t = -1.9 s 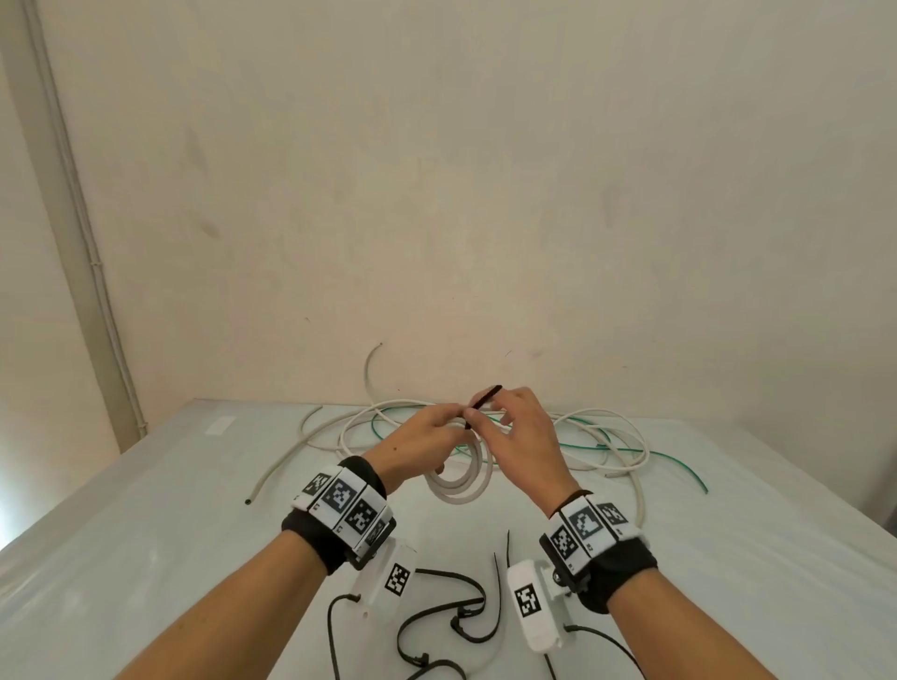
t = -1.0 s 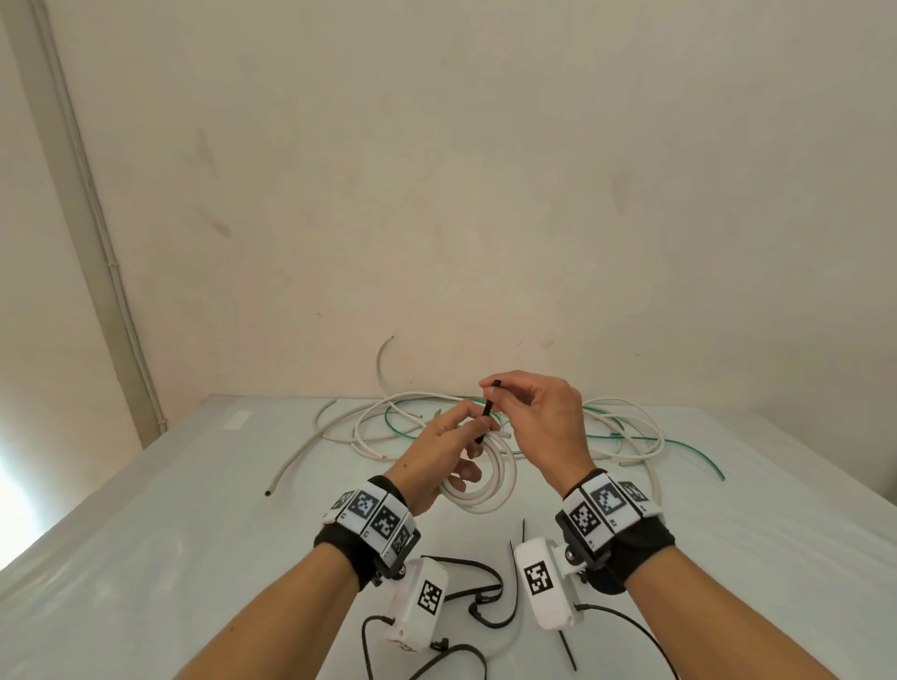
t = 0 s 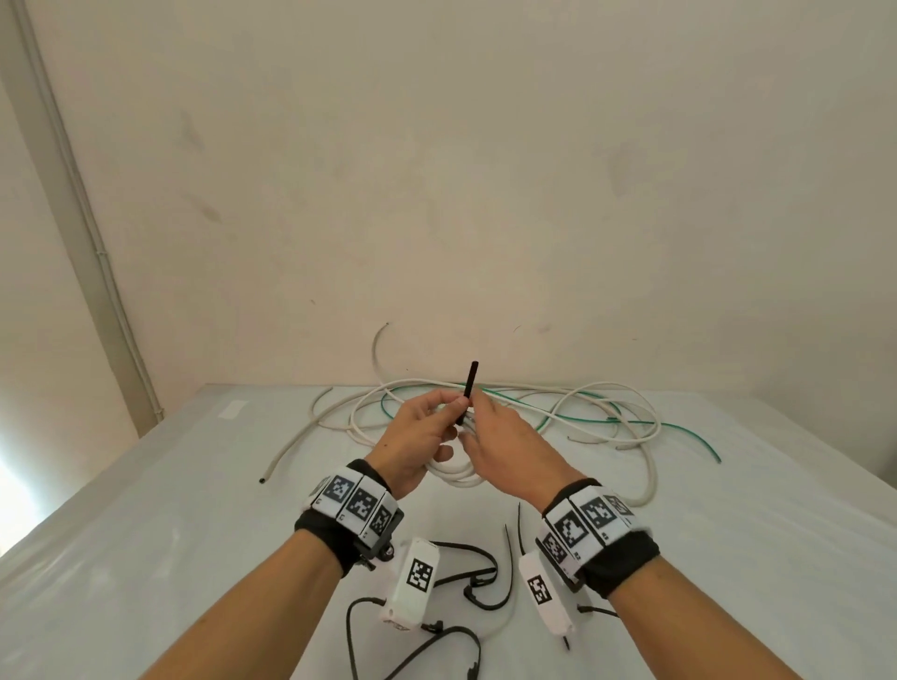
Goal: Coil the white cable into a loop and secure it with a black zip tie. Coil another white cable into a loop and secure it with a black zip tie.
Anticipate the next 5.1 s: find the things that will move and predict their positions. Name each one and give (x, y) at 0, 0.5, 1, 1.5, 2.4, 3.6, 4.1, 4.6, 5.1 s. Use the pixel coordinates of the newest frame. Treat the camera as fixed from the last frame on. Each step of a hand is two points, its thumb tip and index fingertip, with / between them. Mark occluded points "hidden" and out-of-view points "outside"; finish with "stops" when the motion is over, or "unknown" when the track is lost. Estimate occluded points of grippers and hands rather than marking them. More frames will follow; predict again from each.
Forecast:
white cable: (457, 465) (474, 445) (489, 451) (626, 524) hidden (703, 528) stops
black zip tie: (469, 383) (487, 376) (507, 386) (588, 470) (656, 463) stops
white cable with plug: (373, 393) (373, 393) (373, 393) (373, 393) (373, 393) (468, 410) (468, 431) (466, 406) (456, 418)
thin white cable: (605, 407) (605, 407) (605, 407) (605, 407) (605, 407) (605, 407) (486, 356) (445, 341) (406, 356)
left hand: (465, 401)/(474, 406) (469, 379)/(471, 408) (479, 400)/(475, 410) (498, 439)/(504, 454) (517, 437)/(521, 451) (404, 337)/(412, 355) (412, 383)/(410, 403) (384, 409)/(375, 434) (364, 335)/(365, 341)
right hand: (463, 430)/(466, 398) (478, 412)/(462, 413) (500, 407)/(486, 416) (625, 485)/(617, 495) (590, 485)/(605, 478) (531, 434)/(527, 435) (523, 382)/(525, 372) (522, 319)/(523, 319) (506, 324)/(496, 318)

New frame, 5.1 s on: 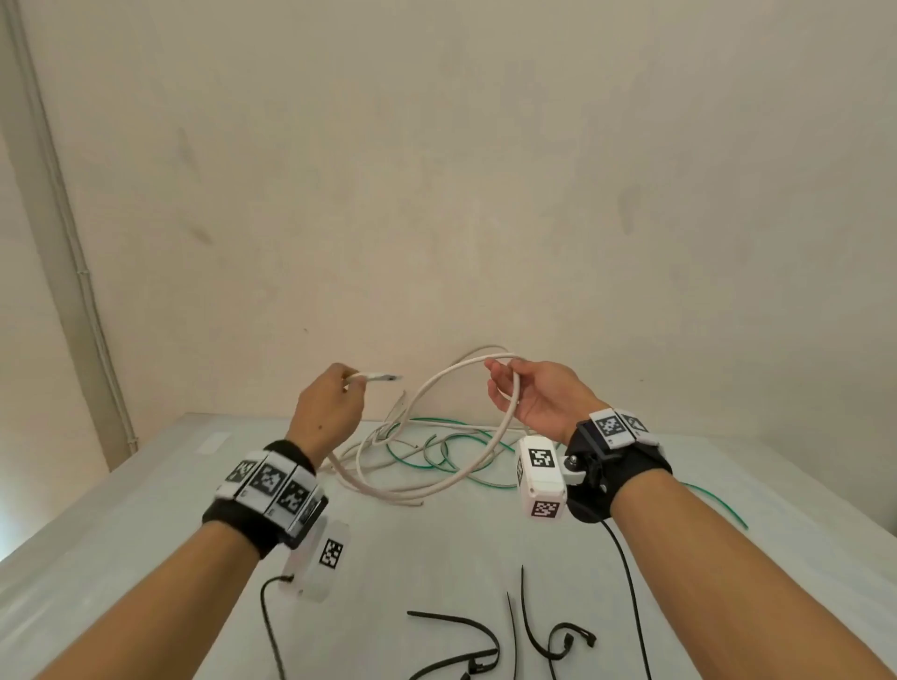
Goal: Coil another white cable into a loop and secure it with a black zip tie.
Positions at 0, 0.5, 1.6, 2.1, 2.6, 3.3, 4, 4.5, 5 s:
white cable with plug: (455, 470) (456, 391) (397, 365) (393, 301) (359, 182) (427, 215) (458, 313) (471, 346) (464, 367)
thin white cable: (406, 414) hidden (385, 455) (383, 460) (408, 477) stops
left hand: (358, 374)/(359, 380) (478, 421)/(444, 416) (359, 366)/(344, 400) (316, 279)/(312, 324) (199, 170)/(223, 221) (355, 355)/(362, 369) (424, 368)/(439, 404) (427, 394)/(432, 410) (411, 390)/(382, 412)
right hand: (511, 367)/(500, 360) (467, 389)/(455, 381) (448, 378)/(445, 367) (444, 415)/(448, 393) (436, 418)/(450, 393) (498, 327)/(491, 337) (475, 364)/(464, 370) (519, 337)/(499, 372) (526, 381)/(511, 400)

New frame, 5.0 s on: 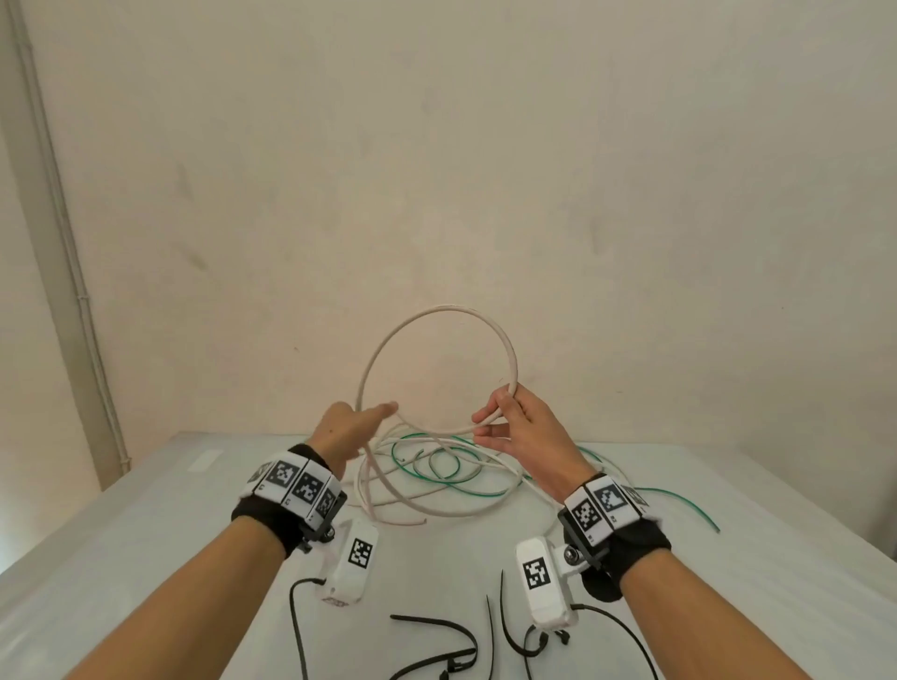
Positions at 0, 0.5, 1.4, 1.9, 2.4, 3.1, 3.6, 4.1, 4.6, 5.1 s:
white cable with plug: (437, 379) (448, 384) (466, 457) (475, 510) (486, 428) (428, 426) (418, 397) (419, 391) (426, 390) (425, 385)
left hand: (394, 403)/(368, 425) (427, 341)/(408, 354) (410, 476)/(343, 487) (458, 481)/(421, 486) (464, 440)/(457, 453) (418, 418)/(399, 428) (410, 416)/(416, 396) (395, 389)/(427, 387) (400, 365)/(433, 390) (394, 357)/(400, 384)
right hand: (500, 392)/(486, 410) (489, 392)/(480, 401) (470, 320)/(468, 348) (462, 301)/(448, 322) (470, 329)/(463, 339) (449, 389)/(441, 404) (425, 384)/(423, 393) (424, 364)/(432, 356) (422, 351)/(433, 343) (431, 363)/(414, 323)

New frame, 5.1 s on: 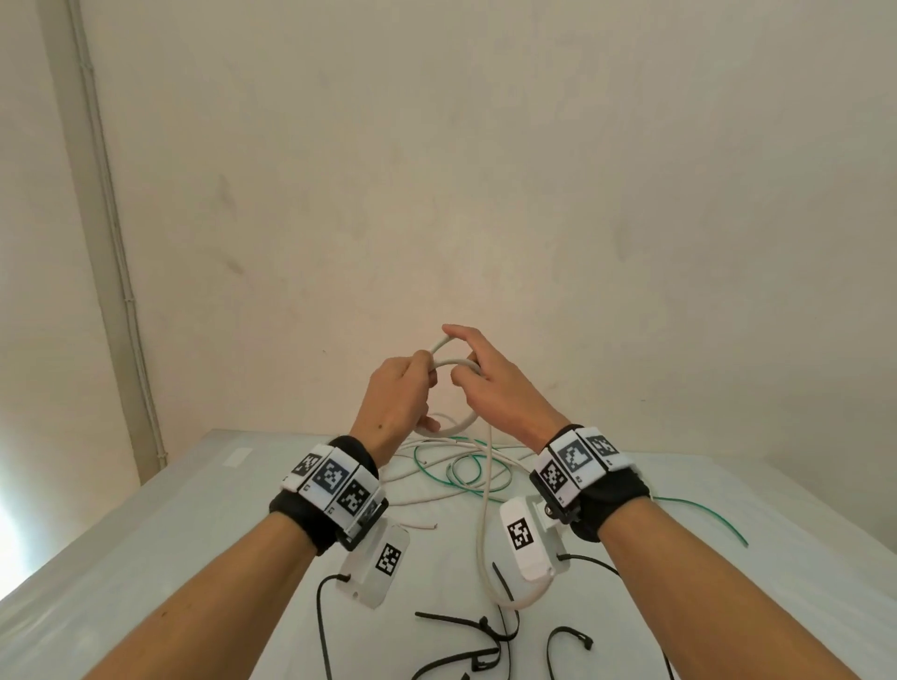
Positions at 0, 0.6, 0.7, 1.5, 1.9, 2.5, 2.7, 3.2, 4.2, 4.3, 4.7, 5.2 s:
white cable with plug: (453, 388) (439, 373) (439, 365) (439, 332) (461, 352) (482, 360) (481, 374) (459, 401) (456, 431) (454, 426) (449, 395) (455, 405)
left hand: (424, 360)/(430, 387) (424, 323)/(418, 358) (424, 316)/(417, 348) (407, 291)/(409, 314) (429, 315)/(433, 350) (426, 407)/(462, 470) (403, 429)/(411, 416) (412, 378)/(427, 389) (444, 410)/(444, 412) (444, 399)/(443, 407) (438, 351)/(432, 373) (434, 371)/(441, 377)
right hand: (459, 367)/(443, 329) (444, 342)/(461, 348) (444, 334)/(463, 343) (463, 314)/(459, 323) (489, 312)/(495, 338) (515, 330)/(520, 356) (511, 340)/(518, 368) (472, 362)/(490, 388) (458, 408)/(468, 373) (459, 398)/(455, 351) (453, 360)/(476, 359) (457, 348)/(459, 371)

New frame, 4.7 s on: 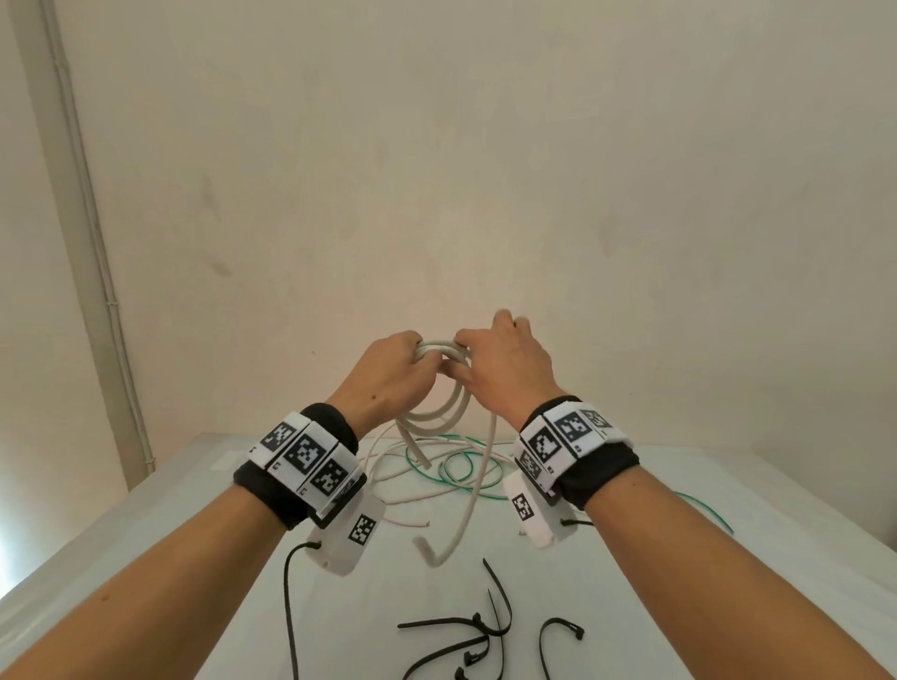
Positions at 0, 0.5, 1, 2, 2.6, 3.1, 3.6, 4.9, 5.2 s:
white cable with plug: (439, 393) (444, 402) (460, 378) (485, 353) (452, 390) (458, 396) (469, 419) (456, 419) (475, 434)
left hand: (426, 349)/(421, 371) (423, 369)/(429, 374) (434, 359)/(427, 374) (407, 392)/(411, 391) (416, 361)/(432, 368) (429, 366)/(449, 376) (463, 388)/(475, 397) (455, 369)/(444, 360) (469, 396)/(470, 394)
right hand: (442, 358)/(465, 356) (445, 346)/(448, 368) (470, 323)/(484, 352) (522, 315)/(517, 343) (471, 343)/(479, 372) (471, 347)/(475, 373) (473, 360)/(476, 398) (474, 346)/(480, 381) (482, 361)/(495, 398)

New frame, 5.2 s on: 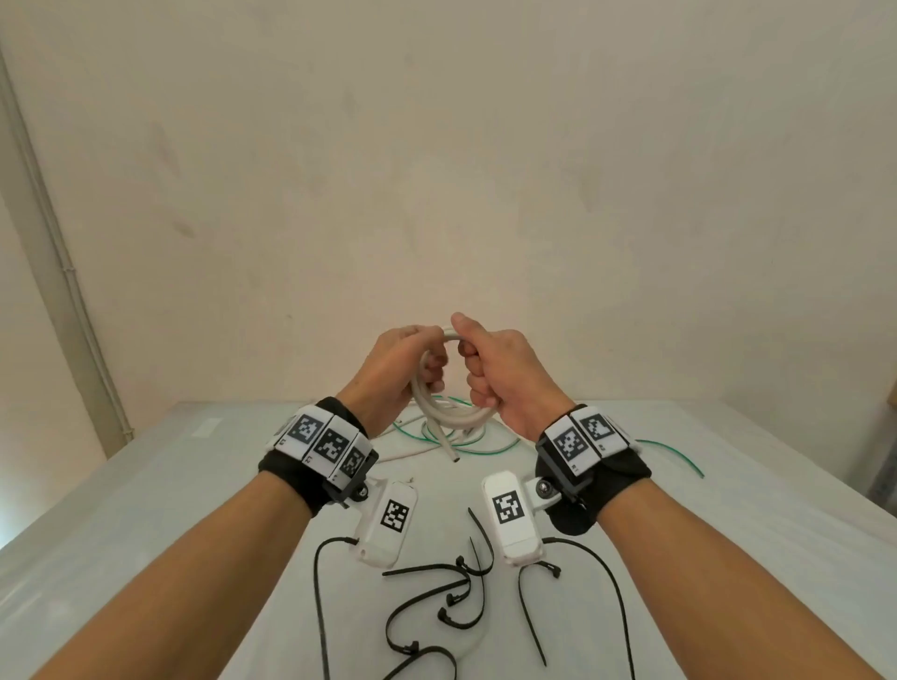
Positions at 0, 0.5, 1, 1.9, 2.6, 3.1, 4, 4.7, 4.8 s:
white cable with plug: (451, 388) (479, 406) (483, 417) (478, 426) (447, 431) (445, 423) (442, 431) stops
black zip tie: (485, 544) (486, 558) (440, 488) (437, 376) (447, 355) (448, 353) (429, 352) (428, 391) (427, 392)
left hand: (445, 351)/(447, 349) (477, 572)/(475, 556) (449, 465)/(446, 468) (437, 395)/(429, 394) (450, 395)/(443, 393) (448, 392)/(451, 371) (439, 392)/(441, 369) (419, 364)/(440, 374) (421, 364)/(426, 356)
right hand: (458, 315)/(471, 351) (491, 346)/(501, 384) (495, 359)/(506, 396) (481, 368)/(491, 408) (476, 359)/(463, 399) (471, 358)/(463, 399) (446, 357)/(449, 386) (460, 369)/(451, 380) (459, 368)/(448, 379)

